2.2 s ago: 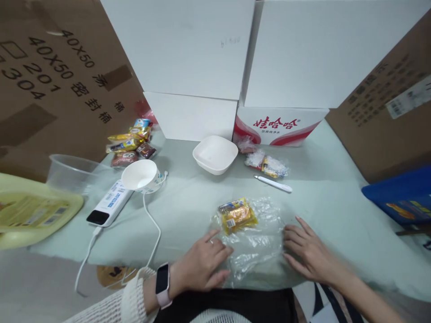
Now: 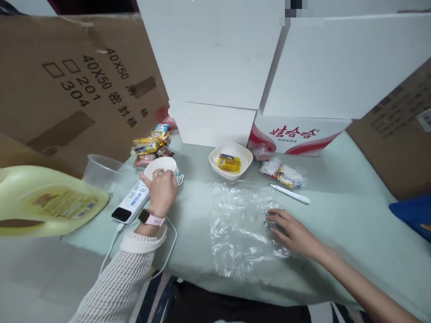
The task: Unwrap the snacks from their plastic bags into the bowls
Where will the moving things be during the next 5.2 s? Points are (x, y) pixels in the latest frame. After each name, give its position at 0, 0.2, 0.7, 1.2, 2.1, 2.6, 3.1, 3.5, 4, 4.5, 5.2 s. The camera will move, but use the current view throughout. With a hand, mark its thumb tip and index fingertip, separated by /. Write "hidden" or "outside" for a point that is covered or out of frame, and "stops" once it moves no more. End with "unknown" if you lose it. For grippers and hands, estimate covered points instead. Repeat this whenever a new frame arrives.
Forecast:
clear plastic bag: (244, 229) (244, 229) (244, 229) (244, 229) (253, 228) (244, 230) (246, 232) (244, 238) (251, 218) (246, 213) (248, 213)
round white paper bowl: (162, 170) (205, 157) (262, 170) (267, 165) (269, 174) (269, 175) (278, 166) stops
plastic-wrapped bundle of snacks: (283, 173) (283, 173) (283, 173) (305, 169) (312, 176) stops
left hand: (172, 176)/(177, 177) (202, 177)/(208, 175) (257, 185)/(260, 188) (263, 179)/(268, 180) (236, 247)/(247, 229) (221, 269)/(239, 245) (199, 274)/(225, 258) (213, 270)/(220, 273) (222, 226)/(216, 227) (216, 199)/(215, 202) (237, 220)/(240, 204)
right hand: (273, 228)/(265, 221) (271, 230)/(263, 224) (288, 188)/(282, 178) (290, 171)/(288, 161) (302, 251)/(290, 248) (272, 197)/(259, 187) (304, 242)/(285, 223) (288, 266)/(289, 271) (285, 219)/(286, 221) (284, 212)/(284, 196) (279, 209)/(277, 195)

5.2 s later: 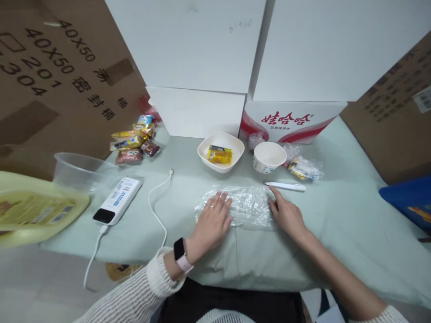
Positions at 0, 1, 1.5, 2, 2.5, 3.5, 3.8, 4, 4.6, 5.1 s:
clear plastic bag: (239, 207) (253, 215) (267, 239) (249, 240) (247, 227) (247, 225) (249, 228) (250, 216) (252, 225) (271, 168)
left hand: (227, 216)/(230, 199) (256, 222)/(264, 216) (245, 205)/(257, 201) (230, 227)/(238, 237) (237, 207)/(236, 207) (231, 204)/(236, 195) (251, 227)/(254, 226) (254, 222)/(258, 214) (247, 219)/(248, 216) (233, 193)/(229, 189)
right hand: (270, 201)/(269, 187) (304, 211)/(297, 202) (291, 208)/(269, 213) (267, 227)/(264, 232) (263, 211)/(259, 197) (267, 219)/(264, 221) (272, 212)/(262, 208) (258, 221)/(252, 202) (255, 223)/(246, 219) (279, 170)/(280, 169)

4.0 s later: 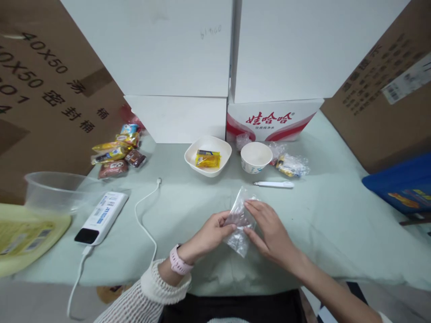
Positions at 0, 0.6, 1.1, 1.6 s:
clear plastic bag: (240, 222) (243, 230) (258, 170) (252, 155)
left hand: (244, 228)/(249, 219) (237, 225)/(238, 222) (222, 199)/(219, 195) (222, 206)/(230, 208)
right hand: (249, 226)/(242, 207) (246, 228)/(237, 224) (266, 171)/(266, 170) (250, 152)/(252, 158)

